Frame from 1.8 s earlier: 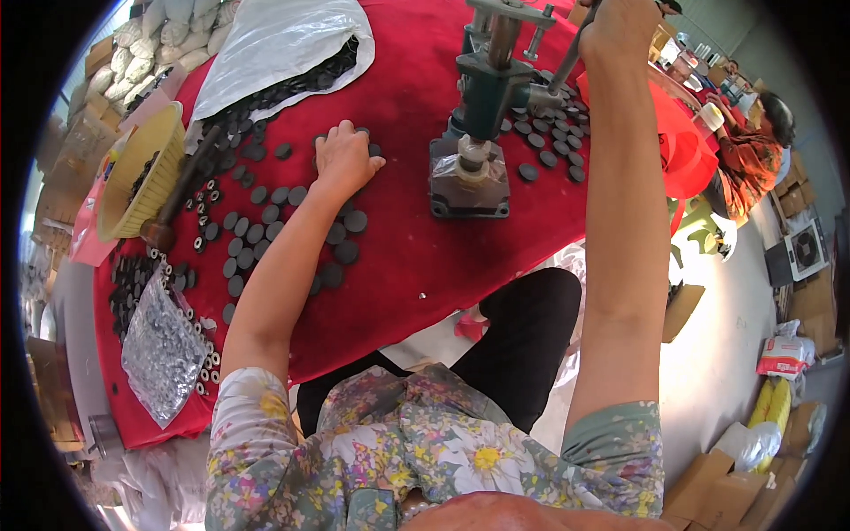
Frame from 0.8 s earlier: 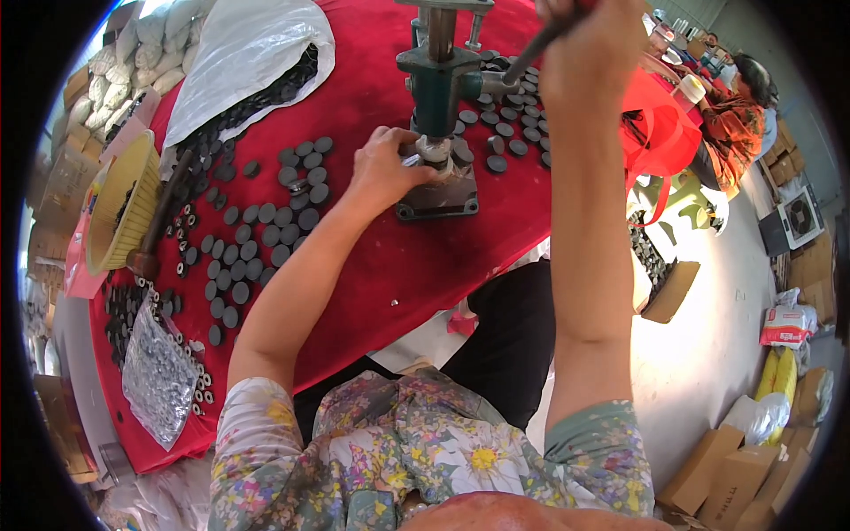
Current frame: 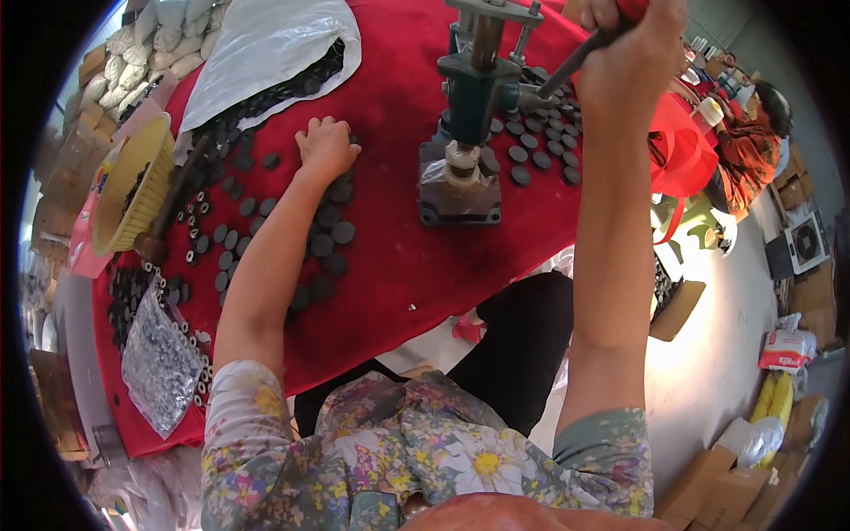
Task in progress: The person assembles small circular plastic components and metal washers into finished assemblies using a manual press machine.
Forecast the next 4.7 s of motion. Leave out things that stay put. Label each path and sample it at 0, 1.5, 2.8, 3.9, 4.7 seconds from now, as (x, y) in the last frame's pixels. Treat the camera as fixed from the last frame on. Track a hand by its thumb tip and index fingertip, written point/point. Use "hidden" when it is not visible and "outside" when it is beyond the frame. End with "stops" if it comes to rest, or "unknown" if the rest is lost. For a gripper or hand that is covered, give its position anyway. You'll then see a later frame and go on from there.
press lever with red knob: (582, 54) (580, 131) hidden (555, 74) (566, 152)
dark gray round button: (351, 139) (463, 176) hidden hidden hidden
dark gray round button: hidden (336, 178) (455, 178) (449, 166) (463, 171)
left hand: (356, 148)/(346, 132) (345, 191)/(335, 164) (463, 185)/(449, 160) (470, 170)/(446, 149) (436, 175)/(423, 148)
right hand: outside (663, 190)/(627, 150) outside outside (613, 229)/(589, 196)

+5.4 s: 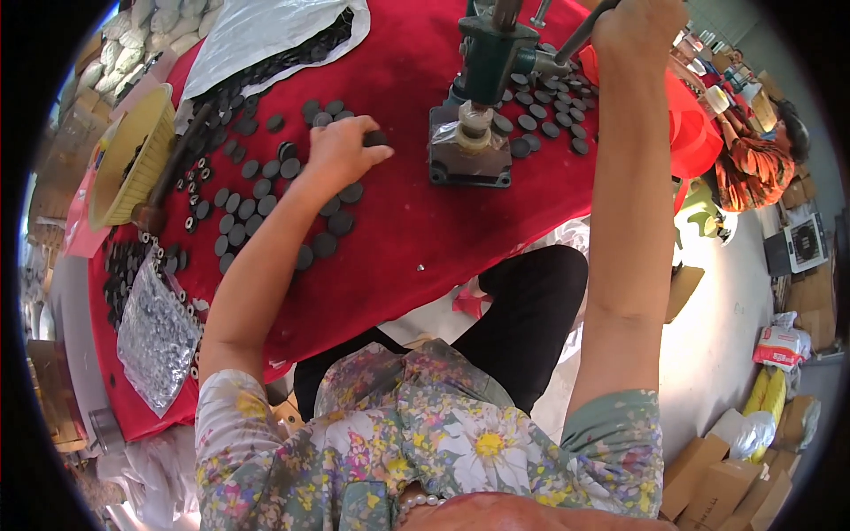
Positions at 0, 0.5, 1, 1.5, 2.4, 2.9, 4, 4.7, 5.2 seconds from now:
press lever with red knob: (584, 29) (582, 28) (581, 30) (566, 129) (589, 27) (592, 28) (586, 92) (581, 24) (588, 29)
dark gray round button: (376, 139) (455, 123) (459, 128) (468, 136) (468, 136) hidden hidden hidden hidden
dark gray round button: (344, 118) (344, 118) (344, 118) (344, 118) (351, 119) (459, 129) (477, 124) hidden hidden
dark gray round button: hidden hidden hidden hidden hidden (333, 110) (333, 111) (447, 128) (464, 126)
left hand: (387, 156)/(372, 134) (471, 141)/(454, 118) (468, 141)/(451, 114) (427, 145)/(415, 110) (355, 131)/(337, 120) (455, 147)/(442, 124) (340, 122)/(329, 103) (454, 144)/(438, 98) (474, 140)/(449, 87)

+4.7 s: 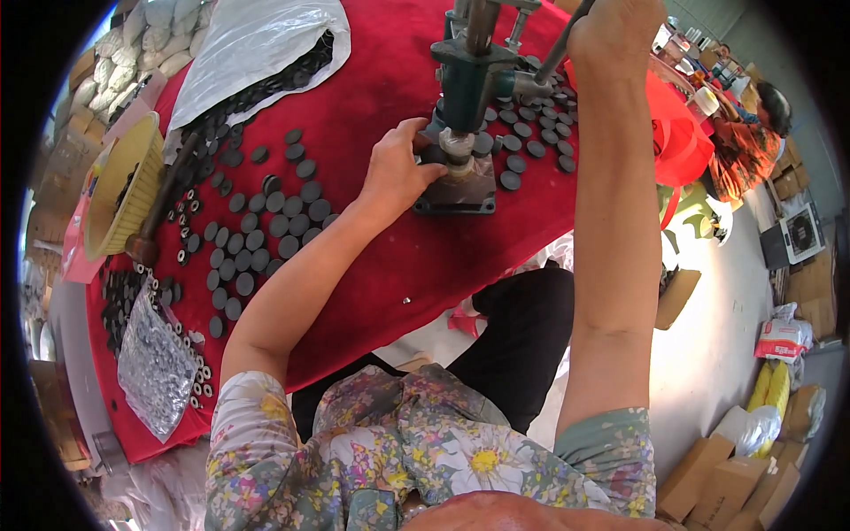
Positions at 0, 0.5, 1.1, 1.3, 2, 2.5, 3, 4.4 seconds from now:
press lever with red knob: (564, 40) (572, 46) (578, 97) (581, 57) (582, 49) (577, 46) (576, 95) (579, 40)
dark gray round button: (432, 154) (448, 150) (458, 154) (458, 154) (458, 154) hidden hidden hidden
dark gray round button: hidden hidden (308, 190) (308, 190) (350, 180) (434, 153) (453, 156) (453, 156)
dark gray round button: hidden hidden hidden hidden (336, 219) (336, 219) (336, 219) (420, 166)
left hand: (440, 168)/(423, 121) (460, 163)/(433, 109) (316, 203)/(304, 182) (320, 192)/(303, 178) (354, 191)/(344, 170) (440, 164)/(430, 122) (418, 172)/(405, 124) (423, 180)/(411, 157)
right hand: outside outside (688, 135)/(640, 99) (702, 28)/(635, 2) outside (699, 15)/outside (658, 142)/(610, 117) outside

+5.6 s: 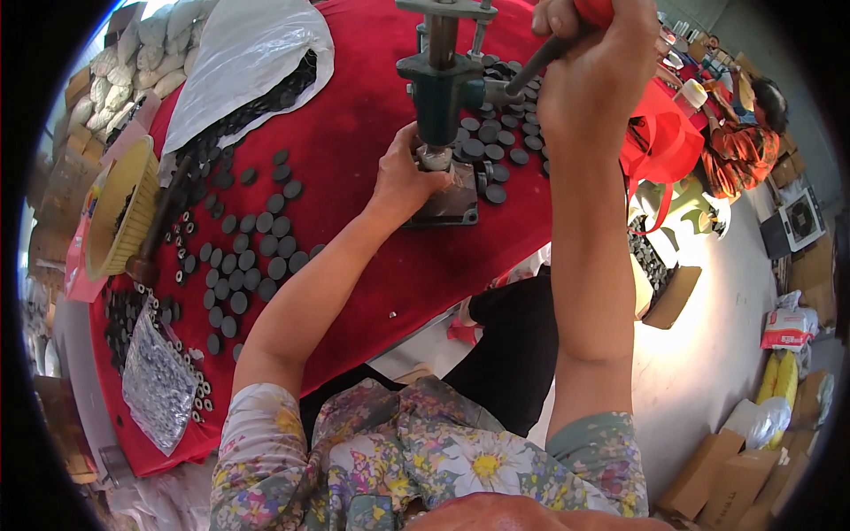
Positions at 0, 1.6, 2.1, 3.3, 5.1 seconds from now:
press lever with red knob: (545, 54) (541, 52) (540, 46) (536, 91) (544, 78)
dark gray round button: (319, 251) (352, 232) (420, 176) (415, 177) hidden
dark gray round button: hidden (291, 189) (291, 189) (295, 190) (419, 177)
left hand: (446, 178)/(421, 122) (360, 247)/(350, 224) (428, 188)/(413, 164) (309, 196)/(293, 178) (298, 177)/(277, 165)
right hand: outside/(602, 7) outside outside (667, 96)/(593, 63) (652, 54)/(598, 30)

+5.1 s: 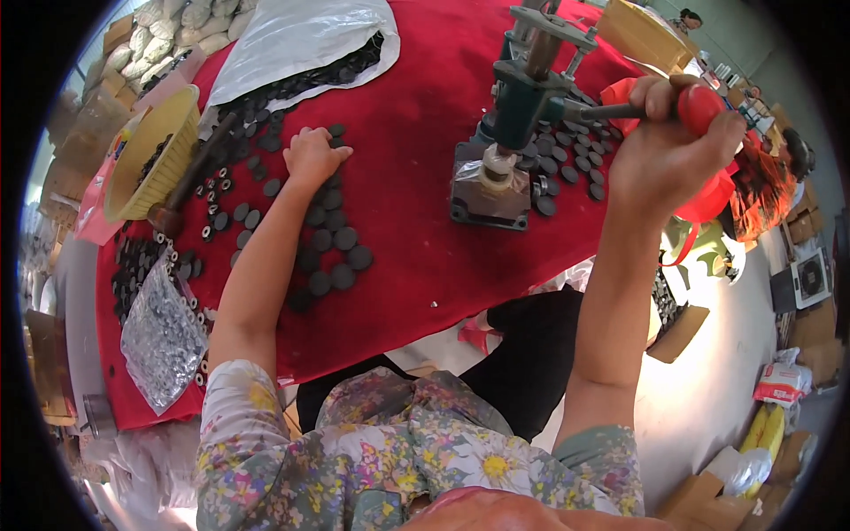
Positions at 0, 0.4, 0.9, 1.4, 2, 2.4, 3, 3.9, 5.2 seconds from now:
press lever with red knob: (624, 110) (625, 107) (622, 109) (597, 169) (614, 117) (613, 118) (616, 120) (633, 101) (596, 172)
dark gray round button: (336, 143) (456, 167) (498, 165) (496, 170) (496, 170) (496, 170) (496, 170) hidden hidden
dark gray round button: (336, 130) (336, 130) (336, 130) (343, 129) (351, 128) (373, 146) stops
dark gray round button: hidden hidden hidden hidden hidden (327, 178) (392, 181) (481, 160) (502, 173)
left hand: (346, 154)/(325, 138) (458, 179)/(450, 144) (494, 180)/(484, 138) (377, 129)/(363, 102) (354, 138)/(341, 125) (326, 131)/(315, 125) (392, 194)/(387, 172) (488, 181)/(475, 155) (341, 157)/(335, 138)
right hand: (717, 111)/(675, 79) (740, 111)/(672, 72) (733, 114)/(671, 75) (630, 283)/(612, 223) (739, 166)/(661, 95) (745, 167)/(659, 93) (748, 173)/(664, 92) (743, 78)/(680, 58) (618, 293)/(602, 233)

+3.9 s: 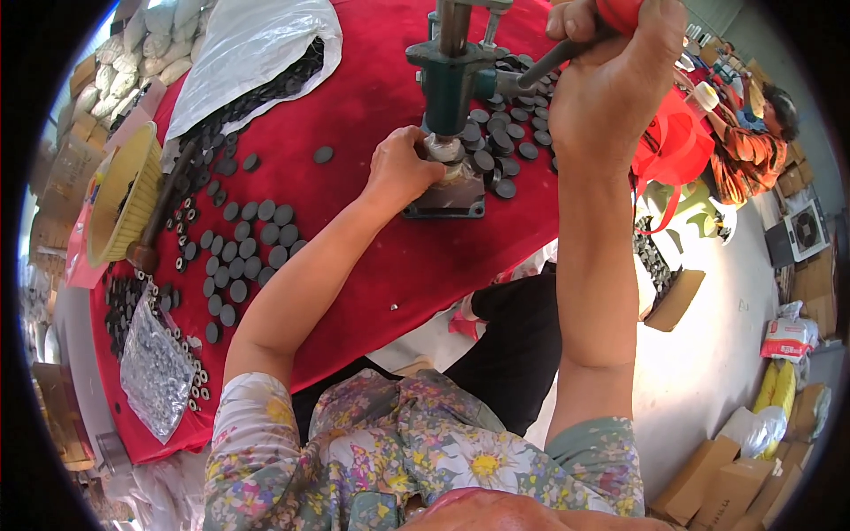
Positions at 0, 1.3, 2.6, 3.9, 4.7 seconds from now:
press lever with red knob: (556, 56) (536, 146) (558, 51) (555, 54) (548, 101)
dark gray round button: hidden hidden (401, 163) (420, 150) (441, 157)
left hand: (443, 171)/(428, 146) (292, 171)/(286, 153) (413, 165)/(409, 154) (443, 169)/(430, 144) (313, 176)/(307, 157)
right hand: (689, 2)/outside (576, 279)/(555, 213) (697, 32)/(653, 2) (684, 14)/outside (659, 144)/(596, 111)

